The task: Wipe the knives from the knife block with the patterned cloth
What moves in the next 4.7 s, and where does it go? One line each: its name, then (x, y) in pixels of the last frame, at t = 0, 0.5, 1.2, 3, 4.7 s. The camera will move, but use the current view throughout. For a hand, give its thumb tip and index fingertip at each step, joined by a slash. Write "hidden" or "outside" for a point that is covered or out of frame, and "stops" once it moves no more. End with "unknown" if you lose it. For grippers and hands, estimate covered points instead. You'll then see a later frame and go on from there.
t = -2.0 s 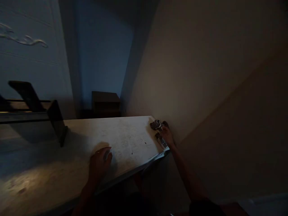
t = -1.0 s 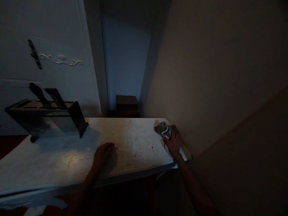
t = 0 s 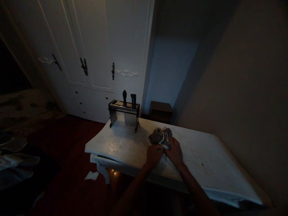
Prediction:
black-handled cleaver: (133, 112) (133, 112) (133, 112) (133, 74) (170, 123)
left hand: (161, 149)/(163, 149) (160, 148)/(162, 147) (138, 143)/(140, 142) (138, 44)/(127, 47) (162, 135)/(161, 127)

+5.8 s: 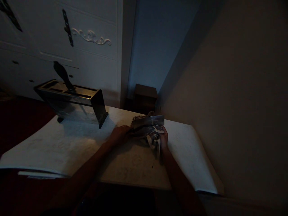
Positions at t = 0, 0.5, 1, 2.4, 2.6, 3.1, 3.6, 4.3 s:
patterned cloth: (152, 136) (163, 130) (150, 134) (138, 129) (144, 135) (148, 134) (145, 133) (140, 130)
black-handled cleaver: (145, 124) (142, 121) (139, 118) (141, 113) (141, 114) (142, 117) (142, 117) (140, 115)
left hand: (132, 134)/(134, 129) (131, 133)/(132, 129) (130, 130)/(129, 126) (129, 130)/(131, 125) (131, 128)/(131, 124) (133, 129)/(132, 125) (133, 130)/(133, 126) (132, 130)/(131, 124)
right hand: (158, 130)/(158, 127) (170, 127)/(166, 124) (153, 134)/(155, 124) (141, 130)/(138, 122) (148, 129)/(147, 123) (158, 124)/(158, 123) unknown

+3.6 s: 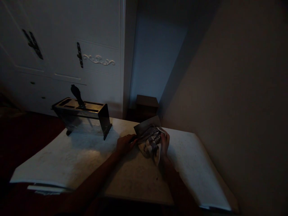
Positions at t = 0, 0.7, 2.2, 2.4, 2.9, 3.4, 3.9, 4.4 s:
patterned cloth: (148, 142) (143, 139) (160, 145) (160, 146) (157, 147) (149, 150) (145, 150) (145, 150)
black-handled cleaver: (144, 127) (143, 125) (144, 135) (144, 135) (144, 130) (146, 131) stops
left hand: (136, 140)/(135, 136) (135, 140)/(134, 134) (134, 144)/(134, 140) (134, 144)/(134, 140) (133, 139)/(133, 136) (136, 141)/(135, 136) (137, 141)/(135, 136) (137, 140)/(131, 141)

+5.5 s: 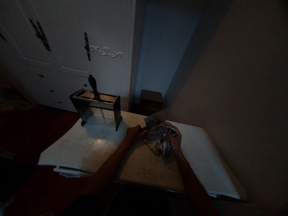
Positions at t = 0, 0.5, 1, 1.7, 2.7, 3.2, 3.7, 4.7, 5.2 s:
patterned cloth: (160, 137) (156, 139) (163, 136) (174, 137) (168, 143) (162, 144) (160, 139) (154, 137) (157, 138)
black-handled cleaver: (153, 121) (159, 126) (153, 129) (155, 126) (156, 125) (153, 117) (150, 115) stops
left hand: (146, 131)/(140, 130) (147, 139)/(142, 135) (149, 138)/(142, 136) (147, 136)/(141, 135) (147, 135)/(142, 136) (149, 135)/(144, 135) (146, 127)/(148, 131) (144, 125)/(145, 133) (144, 126)/(141, 132)
right hand: (165, 130)/(167, 127) (156, 136)/(152, 124) (162, 131)/(162, 120) (184, 129)/(182, 125) (177, 133)/(175, 129) (170, 135)/(170, 129) (169, 132)/(168, 126) (157, 129)/(158, 128) (164, 127)/(164, 125)

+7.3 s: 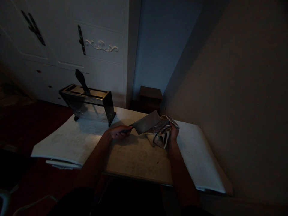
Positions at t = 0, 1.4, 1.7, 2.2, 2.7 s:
patterned cloth: (162, 131) (157, 137) (153, 135) (145, 139) (144, 140)
black-handled cleaver: (144, 124) (145, 124) (143, 117) (145, 116) (147, 119)
left hand: (131, 129)/(128, 133) (130, 130)/(127, 133) (131, 127)/(126, 130) (133, 125)/(130, 132) (135, 127)/(134, 133)
right hand: (170, 122)/(169, 120) (161, 123)/(161, 122) (160, 123)/(160, 123) (152, 125)/(151, 123) (150, 126)/(151, 126)

